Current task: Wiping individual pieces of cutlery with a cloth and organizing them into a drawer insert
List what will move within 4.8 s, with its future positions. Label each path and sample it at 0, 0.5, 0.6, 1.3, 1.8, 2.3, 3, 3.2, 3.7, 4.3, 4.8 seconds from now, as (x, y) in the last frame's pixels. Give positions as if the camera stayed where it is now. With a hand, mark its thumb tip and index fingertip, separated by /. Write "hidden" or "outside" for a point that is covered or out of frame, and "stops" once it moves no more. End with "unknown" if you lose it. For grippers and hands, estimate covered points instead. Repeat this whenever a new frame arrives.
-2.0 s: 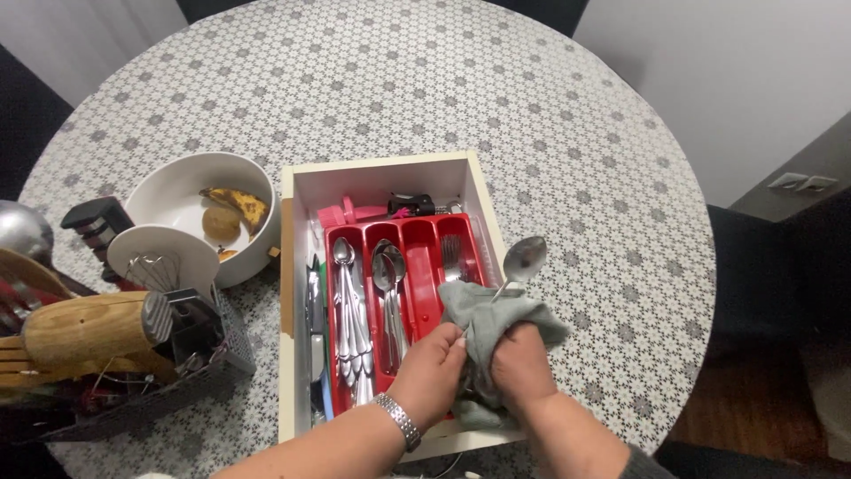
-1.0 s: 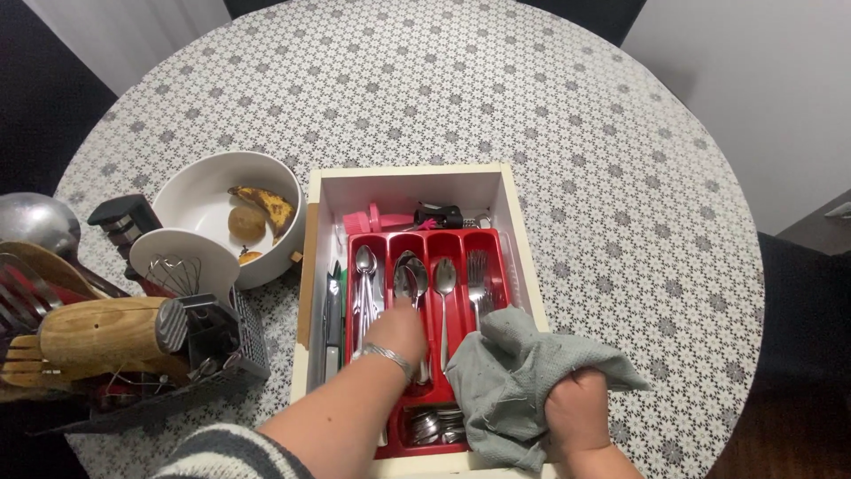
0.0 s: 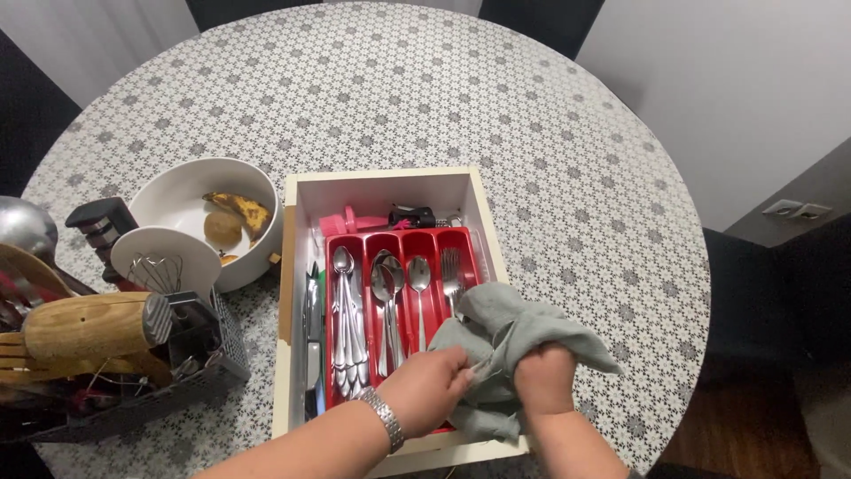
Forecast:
grey-green cloth: (508, 342) (500, 353) (499, 352) (511, 357) (517, 359) (510, 357) (498, 355) (506, 347) (492, 359) (508, 359) (507, 360)
steel tablespoon: (476, 367) (475, 378) (475, 379) (483, 365) (420, 300) (423, 307) (423, 307) (423, 307) (423, 307) hidden hidden
steel tablespoon: hidden hidden hidden hidden hidden hidden (469, 345) (479, 365) (453, 345) (430, 326) (425, 298)
left hand: (469, 374)/(463, 385) (467, 386)/(460, 399) (468, 387)/(459, 400) (461, 375)/(456, 388) (418, 331)/(411, 332) (413, 328)/(412, 323) (463, 349)/(471, 351) (473, 367)/(467, 378) (468, 369)/(459, 379) (421, 348)/(431, 354) (423, 315)/(437, 327)
right hand: (512, 335)/(509, 325) (515, 329)/(508, 328) (517, 331)/(509, 330) (536, 339)/(527, 343) (544, 348)/(545, 342) (535, 343)/(534, 339) (511, 338)/(503, 338) (509, 338)/(503, 339) (513, 331)/(503, 342) (531, 341)/(525, 341) (529, 342)/(520, 344)

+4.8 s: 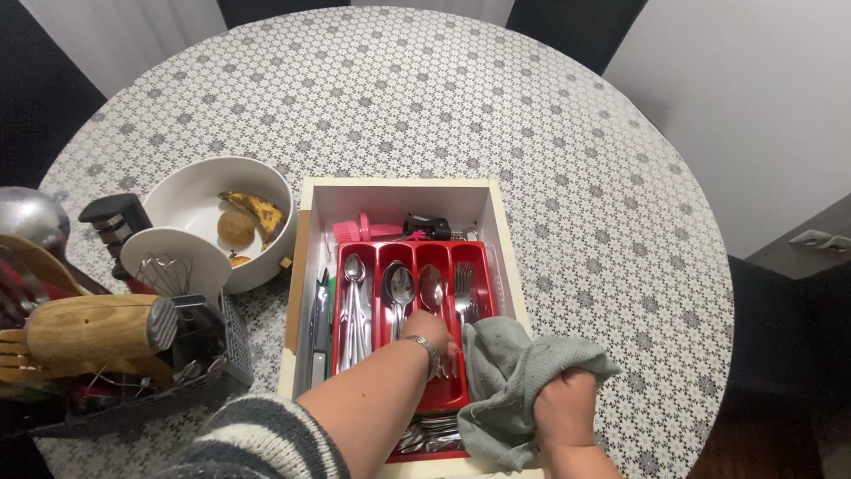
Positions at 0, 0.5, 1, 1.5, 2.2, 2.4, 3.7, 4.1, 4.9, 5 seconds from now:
grey-green cloth: (515, 379) (511, 377) (507, 376) (505, 364) (494, 383) (490, 375) (503, 377) (497, 374) (496, 356) (493, 370)
steel tablespoon: hidden hidden (400, 292) (425, 326) (474, 394) (474, 387) (436, 291) (429, 298) stops
steel tablespoon: hidden hidden hidden hidden hidden hidden hidden (398, 288) (456, 364) (470, 382)
left hand: (429, 323)/(442, 335) (447, 335)/(424, 297) (395, 324)/(397, 323) (469, 390)/(475, 381) (469, 403)/(466, 417) (457, 402)/(448, 427) (445, 336)/(434, 313) (389, 318)/(393, 318) (474, 379)/(468, 387) (466, 390)/(460, 402)
right hand: (539, 362)/(529, 363) (530, 361)/(520, 366) (525, 351)/(520, 353) (500, 358)/(496, 348) (513, 350)/(507, 367) (512, 348)/(508, 369) (521, 356)/(523, 387) (517, 352)/(515, 380) (495, 348)/(504, 345) (512, 343)/(511, 357)

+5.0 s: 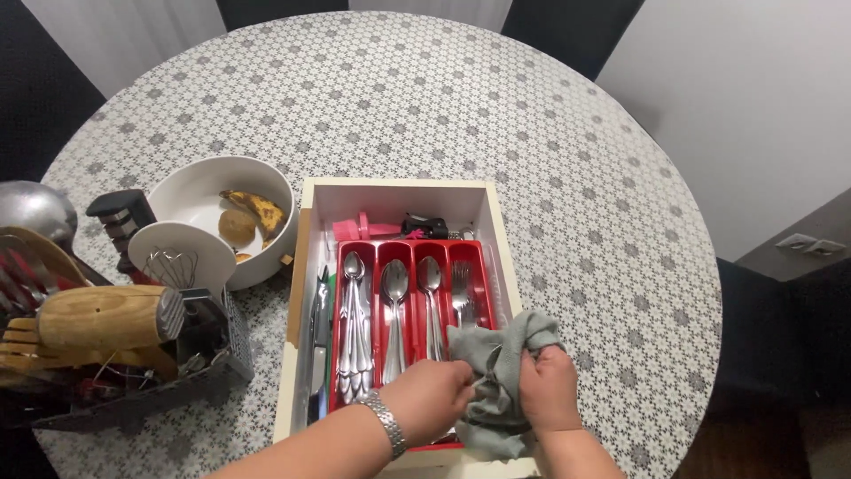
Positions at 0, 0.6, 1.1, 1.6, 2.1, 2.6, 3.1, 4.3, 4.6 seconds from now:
grey-green cloth: (497, 373) (496, 383) (500, 374) (511, 385) (509, 383) (505, 386) (496, 382) stops
steel tablespoon: (476, 383) (468, 393) (474, 355) (434, 304) (436, 309) (436, 309) (436, 309) hidden hidden
steel tablespoon: hidden hidden hidden hidden hidden (400, 293) (477, 395) (433, 309) (433, 305)
left hand: (473, 390)/(466, 402) (464, 406)/(453, 429) (463, 361)/(470, 378) (426, 336)/(434, 333) (417, 343)/(423, 322) (394, 322)/(393, 314) (471, 403)/(458, 417) (426, 336)/(432, 333) (443, 337)/(440, 334)
right hand: (516, 346)/(515, 359) (508, 347)/(502, 362) (504, 345)/(492, 357) (555, 343)/(534, 370) (546, 344)/(529, 368) (542, 342)/(523, 369) (514, 351)/(509, 355) (536, 350)/(523, 375) (530, 348)/(515, 367)

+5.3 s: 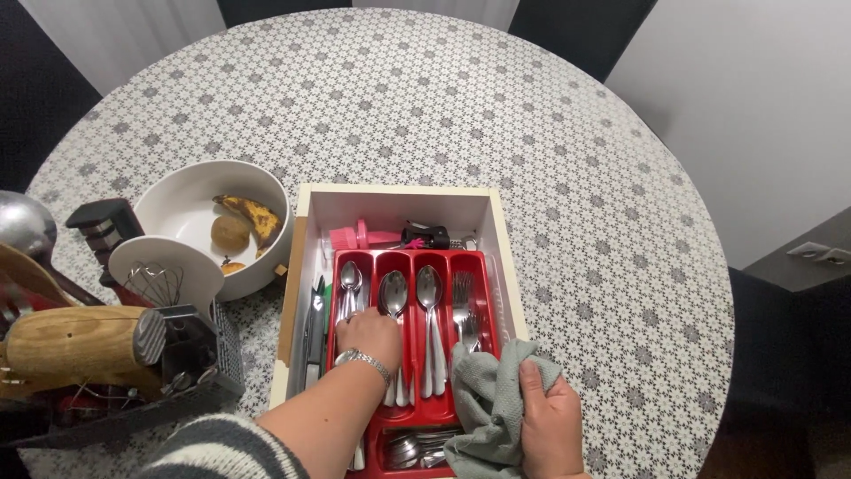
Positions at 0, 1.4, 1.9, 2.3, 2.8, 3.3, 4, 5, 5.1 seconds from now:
grey-green cloth: (492, 404) (482, 431) (489, 428) (487, 415) (483, 406) (478, 399) (481, 387) (504, 400) (497, 403)
steel tablespoon: (394, 311) (467, 427) (468, 435) (423, 333) (433, 311) (425, 316) (425, 316) (425, 316) hidden
steel tablespoon: hidden hidden hidden hidden hidden (389, 310) hidden (444, 381) (428, 338)
left hand: (384, 349)/(388, 342) (457, 433)/(450, 446) (447, 436)/(440, 451) (421, 353)/(426, 337) (430, 348)/(429, 325) (378, 346)/(380, 339) (451, 399)/(454, 410) (436, 404)/(440, 412) (415, 367)/(422, 376)
right hand: (526, 361)/(508, 375) (481, 405)/(482, 376) (527, 368)/(522, 371) (521, 369)/(512, 382) (511, 366)/(529, 401) (507, 372)/(506, 349) (495, 374)/(511, 338) (542, 354)/(529, 375) (530, 367)/(521, 384)

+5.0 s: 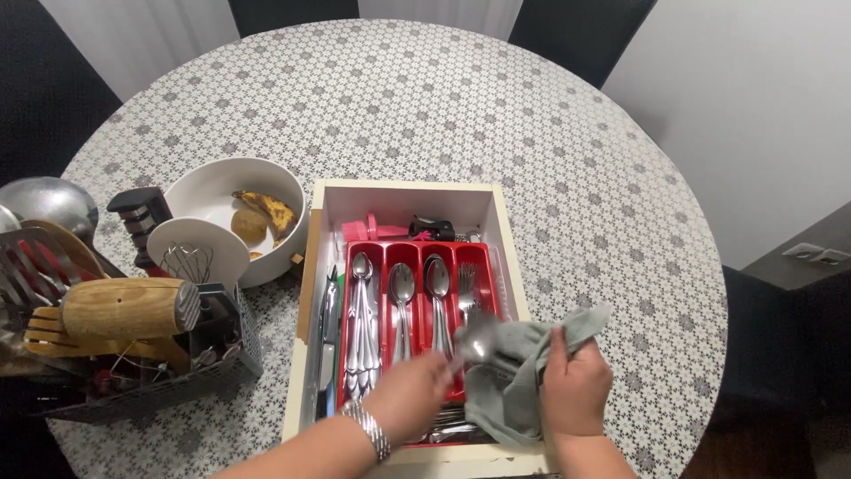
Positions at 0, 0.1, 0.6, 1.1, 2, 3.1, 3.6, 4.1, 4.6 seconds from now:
grey-green cloth: (516, 377) (510, 379) (488, 381) (489, 381) (500, 357) (476, 382) (464, 374) (468, 402) (524, 400)
steel tablespoon: (460, 358) (444, 321) (436, 299) (439, 304) (439, 304) (439, 304) (439, 304) (439, 304) hidden
steel tablespoon: hidden hidden hidden (404, 298) hidden (451, 380) (426, 378) (431, 403) (432, 351)
left hand: (453, 378)/(456, 387) (432, 347)/(438, 356) (429, 329)/(436, 330) (393, 327)/(402, 331) (482, 390)/(478, 402) (440, 398)/(427, 419) (413, 392)/(400, 419) (419, 425)/(416, 452) (425, 391)/(444, 394)
right hand: (550, 332)/(538, 353) (539, 344)/(531, 361) (502, 371)/(504, 382) (502, 369)/(506, 384) (498, 352)/(522, 318) (494, 331)/(484, 341) (479, 322)/(467, 332) (469, 349)/(468, 349) (550, 356)/(537, 380)

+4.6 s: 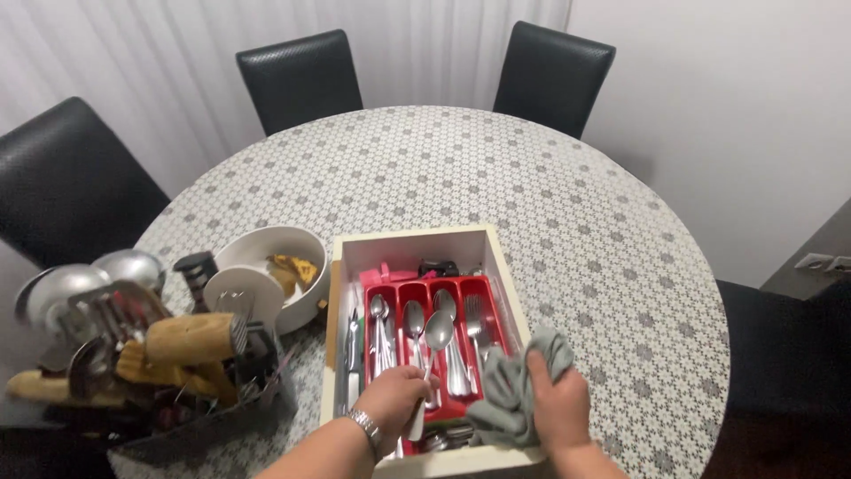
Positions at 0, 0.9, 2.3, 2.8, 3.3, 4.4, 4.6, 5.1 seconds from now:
grey-green cloth: (515, 394) (512, 396) (499, 373) (499, 383) (489, 384) (501, 389) stops
steel tablespoon: (431, 359) (449, 335) (449, 335) (449, 335) (449, 335) hidden hidden hidden
steel tablespoon: hidden (416, 321) (468, 384) (462, 381) (454, 383) (447, 328) stops
left hand: (426, 390)/(443, 393) (426, 342)/(416, 354) (453, 404)/(451, 423) (448, 402)/(448, 428) (445, 396)/(448, 417) (421, 352)/(422, 348) (413, 357)/(411, 349) (402, 343)/(407, 341)
right hand: (530, 352)/(524, 376) (521, 382)/(524, 393) (511, 334)/(508, 343) (501, 332)/(499, 346) (493, 329)/(491, 337) (514, 351)/(509, 356) (510, 349)/(505, 354) (520, 345)/(509, 360)

